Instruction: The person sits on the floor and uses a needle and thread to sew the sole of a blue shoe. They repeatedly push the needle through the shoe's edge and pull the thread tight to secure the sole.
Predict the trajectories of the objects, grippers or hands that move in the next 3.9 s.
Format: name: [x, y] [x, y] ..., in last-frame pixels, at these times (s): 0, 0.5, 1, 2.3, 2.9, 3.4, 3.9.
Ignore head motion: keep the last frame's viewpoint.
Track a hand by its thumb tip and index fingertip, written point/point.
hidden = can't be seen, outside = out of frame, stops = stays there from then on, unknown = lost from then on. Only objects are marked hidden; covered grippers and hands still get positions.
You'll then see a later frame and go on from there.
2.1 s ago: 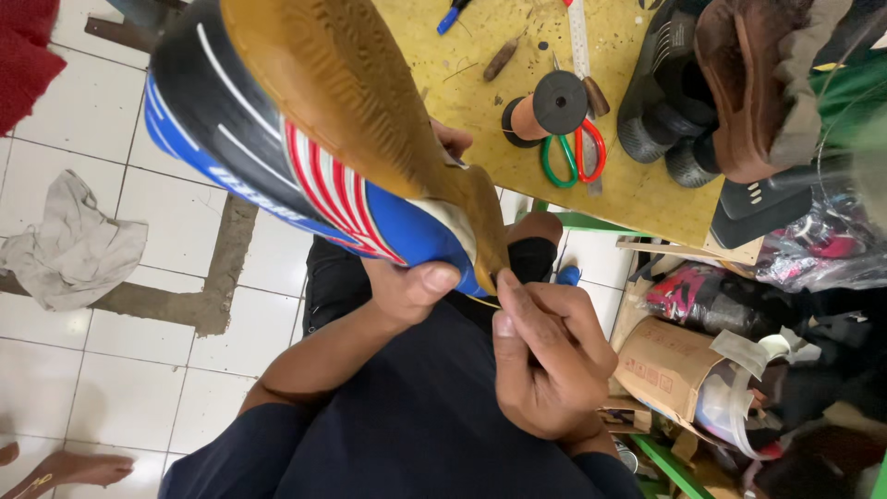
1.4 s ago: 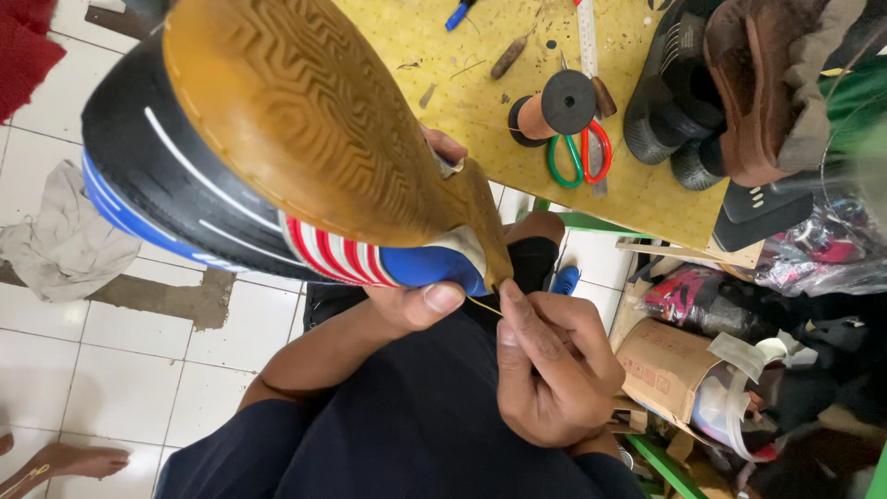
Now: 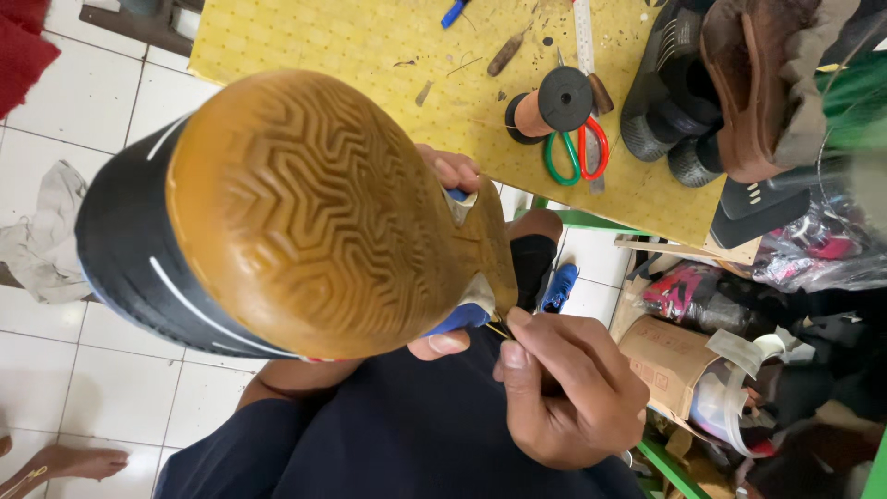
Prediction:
blue sneaker with gum sole: [305, 229] [305, 229] [320, 224] [396, 203] [422, 204] [443, 205] [452, 205]
left hand: [465, 340]/[442, 188] [471, 337]/[451, 188] [452, 343]/[485, 198] [476, 349]/[513, 243] [477, 353]/[515, 244] [481, 351]/[521, 250] [493, 349]/[520, 252]
right hand: [517, 346]/[516, 330] [520, 338]/[519, 329] [521, 340]/[519, 331] [530, 349]/[533, 337] [534, 345]/[533, 333] [533, 339]/[546, 327] [539, 336]/[556, 324]

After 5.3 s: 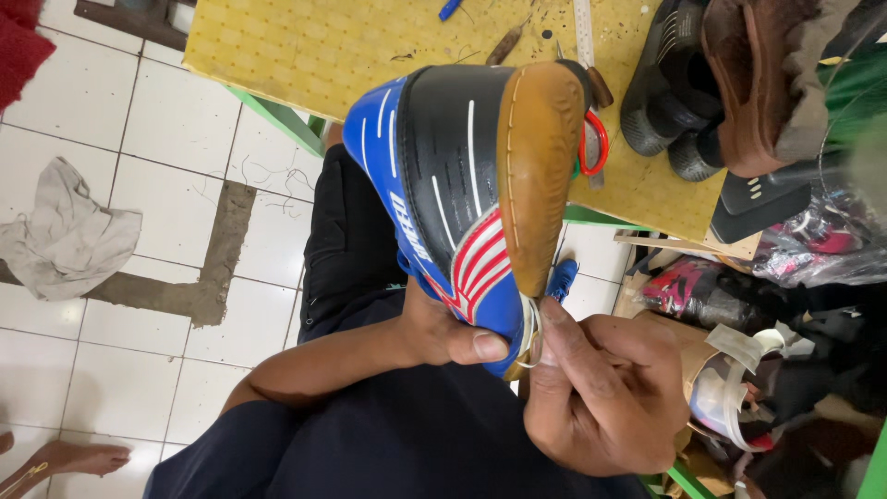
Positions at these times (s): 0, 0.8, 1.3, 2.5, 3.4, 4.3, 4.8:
blue sneaker with gum sole: [468, 215] [498, 238] [377, 188] [438, 127] [450, 144] [449, 153] [435, 155]
wooden-handled stitching awl: hidden [637, 228] [575, 216] [492, 283] [496, 298] [500, 310] [499, 318]
left hand: [499, 352]/[501, 242] [483, 303]/[501, 174] [283, 115]/[335, 169] [356, 122]/[420, 60] [373, 148]/[432, 92] [377, 175]/[441, 124] [372, 197]/[444, 156]
right hand: [556, 330]/[564, 322] [598, 267]/[689, 122] [510, 253]/[563, 176] [506, 314]/[502, 291] [506, 318]/[508, 308] [514, 324]/[516, 318] [511, 329]/[517, 326]

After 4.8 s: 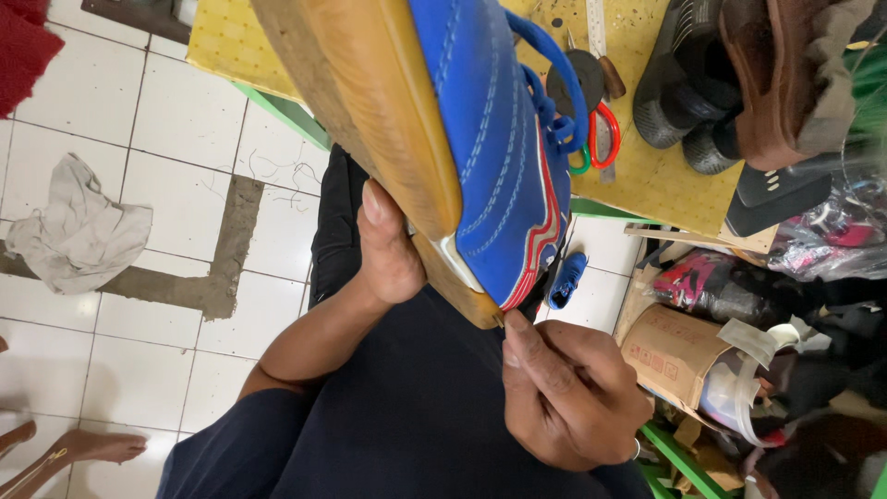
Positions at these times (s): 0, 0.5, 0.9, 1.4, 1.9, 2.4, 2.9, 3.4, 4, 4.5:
blue sneaker with gum sole: [437, 152] [430, 154] [423, 155] [422, 156] [420, 157] [433, 157] [449, 155] [461, 148] [453, 138] [454, 144]
wooden-handled stitching awl: [503, 320] [506, 327] [507, 335] [508, 339] [509, 341] [512, 336] [513, 326] [520, 292] [531, 270] [541, 255]
left hand: [372, 196]/[446, 153] [375, 222]/[442, 175] [388, 233]/[412, 203] [404, 262]/[433, 215] [401, 265]/[448, 183] [407, 259]/[443, 179] [420, 253]/[422, 161] [407, 176]/[449, 143] [399, 153]/[449, 133] [412, 130]/[470, 140]
right hand: [515, 331]/[521, 329] [519, 337]/[523, 335] [520, 343]/[524, 339] [523, 344]/[527, 345] [521, 349]/[529, 344] [520, 348]/[533, 343] [525, 337]/[528, 331] [528, 307]/[519, 288] [481, 252]/[482, 259] [529, 260]/[514, 272]

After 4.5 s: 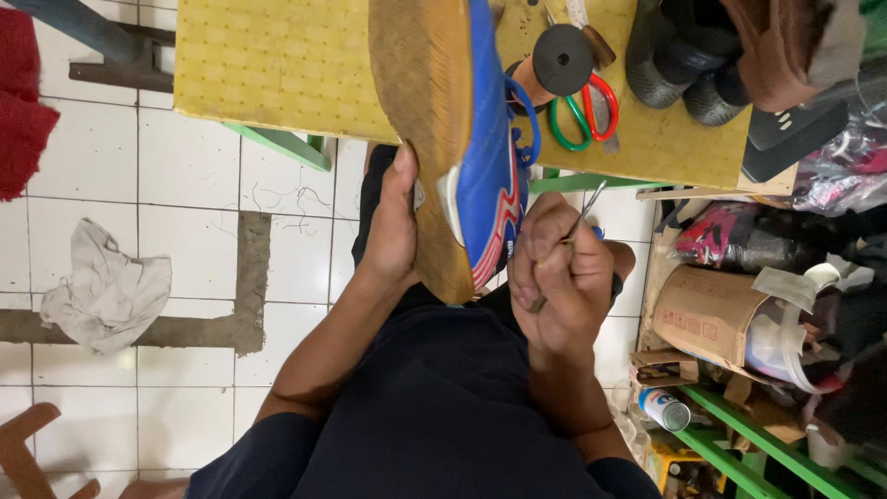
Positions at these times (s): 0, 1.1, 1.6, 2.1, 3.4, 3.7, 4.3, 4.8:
blue sneaker with gum sole: [455, 146] [440, 114] [418, 110] [384, 87] [369, 85] [358, 89] [373, 51] [380, 34]
blue sneaker with gum sole: [597, 268] [597, 268] [597, 268] [597, 268] [597, 268] [491, 167] [467, 188] [511, 159]
wooden-handled stitching awl: [565, 244] [537, 225] [539, 247] [538, 249] hidden hidden hidden hidden
left hand: [409, 140]/[469, 139] [383, 106]/[446, 108] [373, 107]/[438, 111] [372, 110]/[354, 78] [344, 114]/[336, 83] [344, 123]/[317, 80] [366, 111]/[341, 61] [372, 96]/[386, 38]
right hand: [554, 252]/[539, 266] [516, 220]/[510, 235] [519, 245]/[509, 259] [514, 248]/[508, 261] [505, 237]/[495, 240] [485, 191]/[544, 158] [479, 209]/[491, 183] [507, 193]/[532, 165]

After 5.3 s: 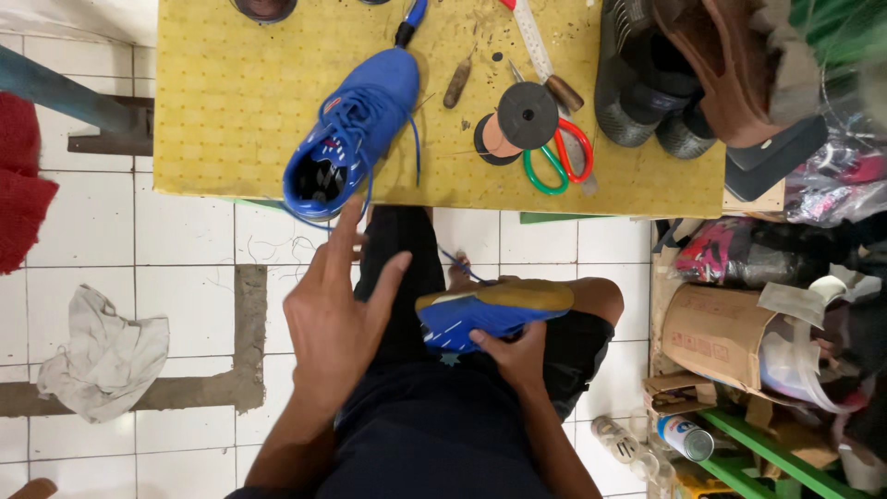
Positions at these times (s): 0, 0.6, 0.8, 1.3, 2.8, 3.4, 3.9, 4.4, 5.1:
blue sneaker with gum sole: [488, 313] hidden outside hidden hidden [275, 264] [296, 254] [341, 244] [344, 231]
left hand: [404, 262]/[356, 209] [443, 352]/[457, 298] [390, 333]/[424, 295] [434, 410]/[411, 224] [421, 289]/[389, 216] [426, 318]/[393, 238] [449, 354]/[400, 244] [436, 333]/[423, 238] [461, 356]/[444, 251]
right hand: [474, 338]/[507, 292] [470, 390]/[481, 287] [500, 409]/[493, 292] [480, 413]/[529, 336] [548, 334]/[530, 269] [549, 358]/[538, 334] [558, 364]/[549, 352] [567, 371]/[553, 350] [568, 370]/[557, 355]

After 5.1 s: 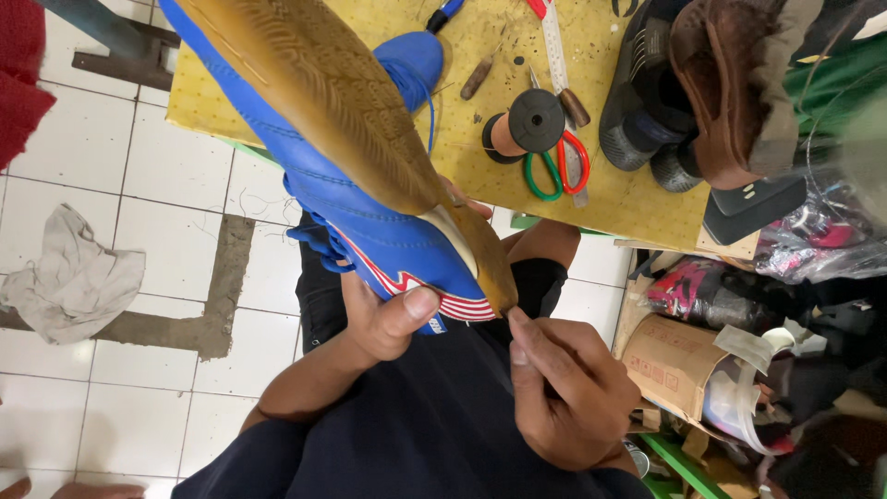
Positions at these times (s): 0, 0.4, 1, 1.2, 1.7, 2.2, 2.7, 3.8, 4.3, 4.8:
blue sneaker with gum sole: [363, 166] [357, 172] [365, 172] [366, 172] [362, 175] [358, 181] [352, 184] [381, 183] [383, 196] [405, 195]
wooden-handled stitching awl: hidden hidden hidden hidden [517, 331] [522, 336] hidden [564, 384] [569, 387] [575, 378]
left hand: [436, 303]/[438, 215] [441, 305]/[447, 228] [442, 306]/[416, 219] [444, 304]/[421, 226] [448, 314]/[431, 230] [450, 324]/[415, 239] [456, 328]/[425, 247] [467, 317]/[466, 249] [475, 339]/[458, 277] [485, 346]/[452, 283]
right hand: [525, 342]/[518, 325] [523, 344]/[521, 332] [526, 342]/[528, 327] [527, 337]/[530, 327] [527, 341]/[527, 334] [529, 344]/[530, 338] [525, 341]/[527, 328] [533, 336]/[539, 328] [533, 344]/[546, 343] [535, 341]/[544, 338]

